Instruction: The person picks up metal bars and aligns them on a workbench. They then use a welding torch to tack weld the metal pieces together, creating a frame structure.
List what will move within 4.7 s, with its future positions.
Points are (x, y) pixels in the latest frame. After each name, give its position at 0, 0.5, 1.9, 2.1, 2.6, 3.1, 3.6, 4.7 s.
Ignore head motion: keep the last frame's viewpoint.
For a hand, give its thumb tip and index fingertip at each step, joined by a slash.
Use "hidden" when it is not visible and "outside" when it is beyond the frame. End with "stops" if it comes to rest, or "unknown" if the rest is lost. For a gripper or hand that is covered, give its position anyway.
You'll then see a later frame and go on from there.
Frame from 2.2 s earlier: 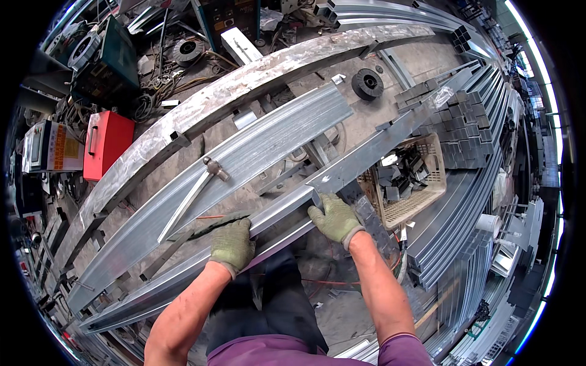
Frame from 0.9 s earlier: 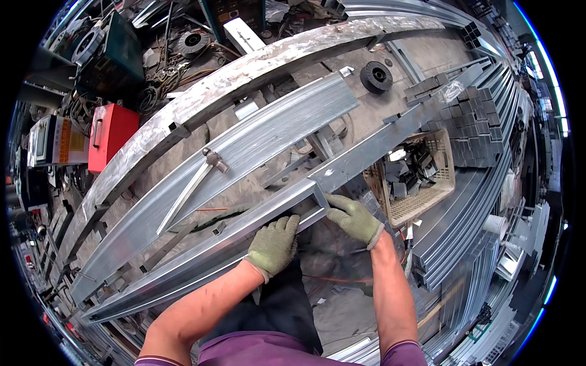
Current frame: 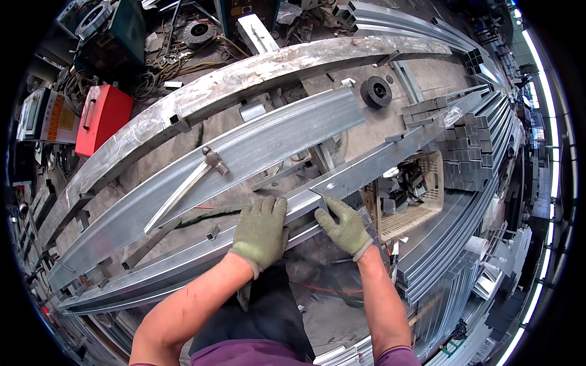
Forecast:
narrow galvanized steel C-channel: (197, 263) (197, 262) (214, 262) (220, 257) (220, 259) (222, 257) (219, 257) (209, 252)
left hand: (284, 228)/(283, 202) (279, 228)/(280, 208) (298, 215)/(322, 190) (299, 217)/(322, 192) (295, 217)/(321, 192) (294, 216)/(322, 192) (302, 215)/(318, 187) (290, 258)/(288, 236)
right hand: (320, 214)/(323, 197) (317, 216)/(322, 200) (299, 237)/(303, 236) (292, 234)/(298, 233) (288, 236)/(294, 236) (326, 220)/(328, 210) (330, 221)/(326, 210) (329, 225)/(325, 213)

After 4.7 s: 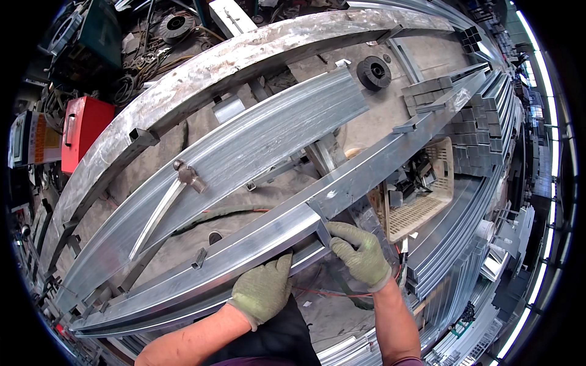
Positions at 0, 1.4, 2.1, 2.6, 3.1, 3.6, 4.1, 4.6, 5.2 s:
narrow galvanized steel C-channel: (197, 284) (205, 270) (199, 275) (202, 279) (188, 294) (178, 301) (174, 298) (194, 282) (199, 287)
small metal end plate: (323, 232) (314, 219) (312, 220) (313, 221) (318, 223) (322, 225) (326, 228) (321, 228) (319, 224)
left hand: (290, 280)/(286, 255) (250, 282)/(246, 258) (255, 276)/(242, 259) (254, 277)/(244, 256) (259, 283)/(246, 260) (271, 302)/(268, 279) (214, 285)/(204, 250) (208, 283)/(201, 250) (293, 234)/(285, 211)
right hand: (334, 243)/(328, 228) (317, 228)/(314, 214) (316, 228)/(311, 217) (320, 228)/(315, 217) (324, 232)/(318, 219) (334, 236)/(327, 221) (337, 238)/(331, 222) (329, 237)/(324, 223) (316, 234)/(320, 220)

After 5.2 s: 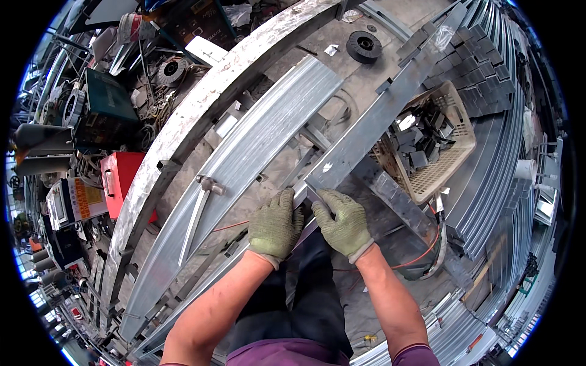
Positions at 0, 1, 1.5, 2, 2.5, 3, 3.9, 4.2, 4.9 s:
narrow galvanized steel C-channel: (229, 270) (235, 277) (241, 272) (242, 265) (218, 275) (230, 273) (235, 274) (233, 277) (240, 279)
small metal end plate: (313, 195) (314, 194) (318, 197) (323, 201) (321, 200) (326, 178) (343, 186) (322, 187) (325, 196)
left hand: (301, 211)/(290, 193) (316, 208)/(316, 178) (320, 196)/(317, 184) (326, 196)/(322, 181) (294, 204)/(282, 182) (287, 277)/(274, 256) (268, 282)/(264, 266) (269, 282)/(265, 266) (275, 279)/(269, 261)
right hand: (317, 205)/(320, 193) (319, 205)/(321, 193) (330, 209)/(331, 192) (366, 299)/(347, 300) (342, 205)/(346, 181) (346, 189)/(348, 180) (358, 197)/(360, 190) (338, 201)/(340, 192) (336, 198)/(334, 192)

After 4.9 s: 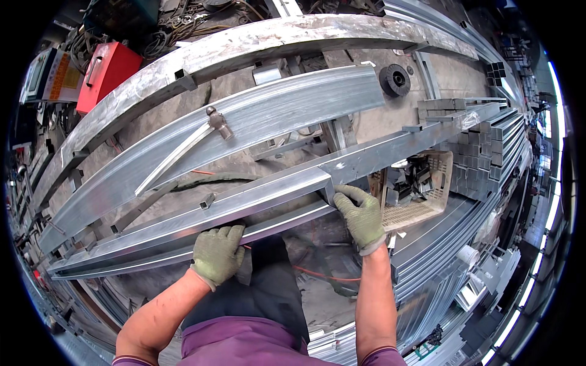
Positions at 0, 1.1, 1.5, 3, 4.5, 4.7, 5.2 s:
narrow galvanized steel C-channel: (197, 234) (187, 234) (144, 250) (107, 263) stops
small metal end plate: (330, 190) (330, 195) (338, 179) hidden hidden hidden hidden
hammer with metal handle: (183, 148) (183, 148) (183, 148) (183, 148) (183, 148) (196, 156) (166, 119)
dark steel rod: (57, 228) hidden hidden (47, 238) (46, 183) stops
left hand: (240, 249)/(241, 228) (246, 252)/(242, 232) (253, 237)/(247, 220) (68, 230)/(70, 237) (57, 175)/(64, 182) (68, 207)/(73, 215) (90, 248)/(93, 251)
right hand: (337, 197)/(334, 191) (338, 203)/(335, 195) (332, 181)/(339, 179) (158, 190)/(160, 187) (166, 201)/(183, 197) (208, 164)/(218, 140) (194, 133)/(199, 131)

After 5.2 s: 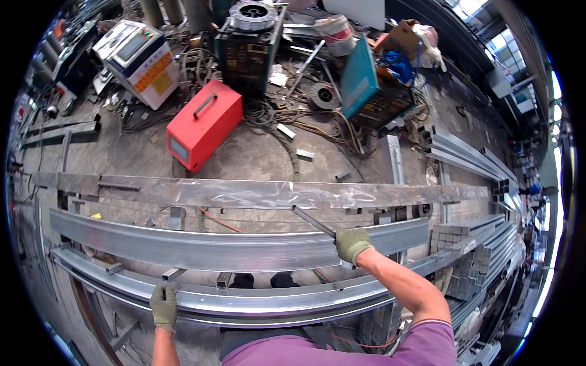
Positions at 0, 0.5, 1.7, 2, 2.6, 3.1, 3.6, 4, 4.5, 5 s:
narrow galvanized steel C-channel: (215, 307) (185, 306) (160, 287) (212, 304) (212, 304) (212, 304) (212, 304) (185, 301) (175, 301) (227, 256)
wide galvanized steel channel: (233, 250) (233, 250) (233, 250) (216, 250) (227, 249) (224, 247) (215, 248) (261, 231) stops
hammer with metal handle: (320, 225) (300, 182) (299, 189) stops
left hand: (168, 287)/(170, 291) (169, 307)/(164, 312) (132, 280)/(142, 294) (130, 247)/(137, 258) (135, 222)/(138, 232) (131, 219)/(131, 231) (126, 229)/(117, 238) (154, 295)/(160, 302) (151, 304)/(157, 312) (150, 245)/(155, 251)
right hand: (340, 243)/(340, 241) (324, 183)/(326, 181) (308, 309)/(312, 304) (304, 278)/(307, 277) (292, 252)/(293, 251) (289, 245)/(289, 243) (280, 256)/(292, 253) (333, 321)/(334, 309) (349, 314)/(354, 307) (345, 284)/(353, 276)

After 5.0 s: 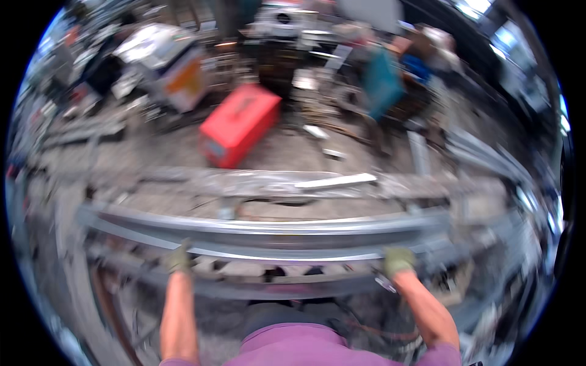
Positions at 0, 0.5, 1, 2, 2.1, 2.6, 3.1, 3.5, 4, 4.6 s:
narrow galvanized steel C-channel: (261, 249) (259, 249) (268, 244) (295, 234) (291, 235) (299, 240) (300, 245) (300, 246) (323, 245) (323, 250)
left hand: (188, 238)/(190, 244) (172, 231)/(174, 240) (224, 239)/(211, 218) (303, 239)/(303, 226) (300, 240)/(300, 227) (304, 241)/(301, 228) (303, 243)/(301, 229) (304, 242)/(303, 228) (379, 252)/(383, 239) (378, 252)/(382, 243)
right hand: (380, 265)/(387, 258) (358, 253)/(358, 253) (353, 250)/(351, 252) (419, 239)/(412, 240) (435, 231)/(429, 237) (424, 222)/(417, 225) (420, 235)/(420, 227) stops

